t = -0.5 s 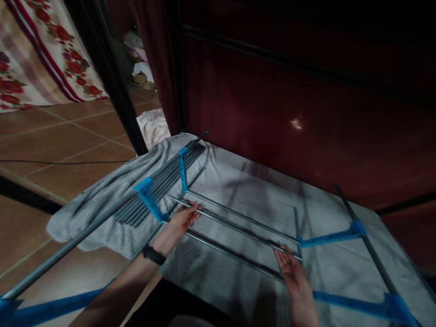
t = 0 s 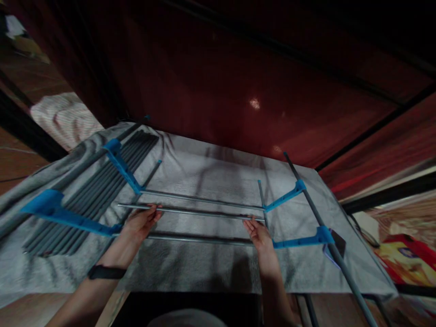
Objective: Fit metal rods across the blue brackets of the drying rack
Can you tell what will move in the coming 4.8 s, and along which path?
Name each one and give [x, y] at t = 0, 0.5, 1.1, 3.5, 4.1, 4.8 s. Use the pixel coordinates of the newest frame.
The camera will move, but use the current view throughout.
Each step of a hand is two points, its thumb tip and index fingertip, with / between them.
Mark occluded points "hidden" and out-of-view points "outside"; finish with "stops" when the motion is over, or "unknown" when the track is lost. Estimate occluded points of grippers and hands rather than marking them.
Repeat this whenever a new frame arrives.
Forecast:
left hand: [156, 210]/[154, 206] [158, 210]/[155, 206] [160, 207]/[157, 206] [205, 219]/[209, 216] [208, 221]/[219, 217] [210, 223]/[218, 222]

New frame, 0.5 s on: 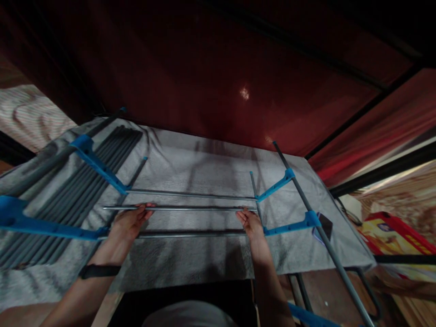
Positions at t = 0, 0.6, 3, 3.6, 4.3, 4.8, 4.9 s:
left hand: [147, 209]/[143, 206] [149, 206]/[145, 206] [197, 215]/[202, 211] [201, 216]/[212, 211] stops

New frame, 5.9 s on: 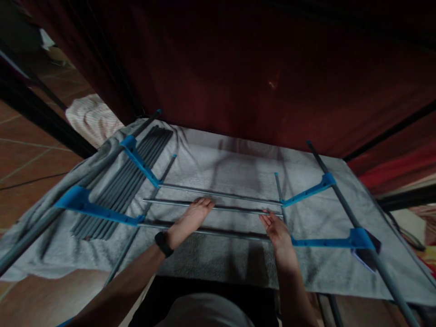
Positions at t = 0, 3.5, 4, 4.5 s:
left hand: [205, 210]/[214, 207] [178, 201]/[170, 201] [176, 201]/[170, 201] [176, 199]/[173, 199]

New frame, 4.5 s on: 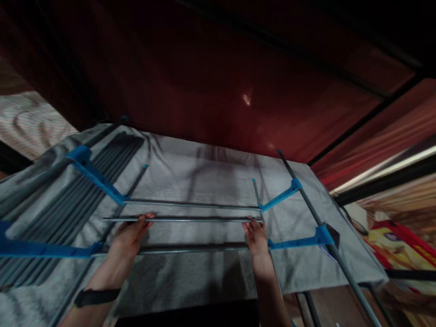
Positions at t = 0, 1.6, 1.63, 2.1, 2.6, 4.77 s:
left hand: [147, 217]/[143, 217] [148, 219]/[144, 217] [148, 219]/[144, 217] [150, 218]/[142, 217] [151, 214]/[143, 217] [140, 211]/[139, 212]
right hand: [252, 220]/[257, 221] [252, 220]/[254, 222] [252, 220]/[254, 222] [252, 220]/[255, 223] [239, 224]/[239, 221] unknown

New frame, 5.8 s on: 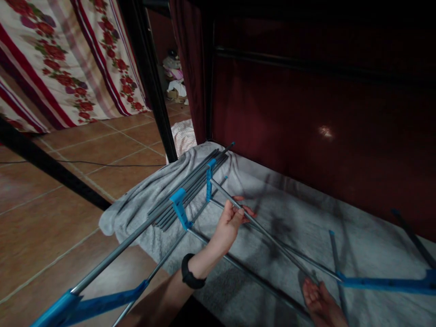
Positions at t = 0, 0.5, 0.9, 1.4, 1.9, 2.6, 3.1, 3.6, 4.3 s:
thin silver metal rod: [264, 233] [259, 227] [258, 225] [257, 230] [257, 233] [254, 234] [254, 235] [255, 238] [254, 239]
left hand: [247, 208]/[243, 201] [247, 206]/[242, 195] [246, 205]/[239, 196] [244, 208]/[236, 208] [240, 210]/[233, 209] [237, 212]/[225, 218] [237, 213]/[225, 216] [236, 213]/[226, 217] [233, 216]/[222, 219]

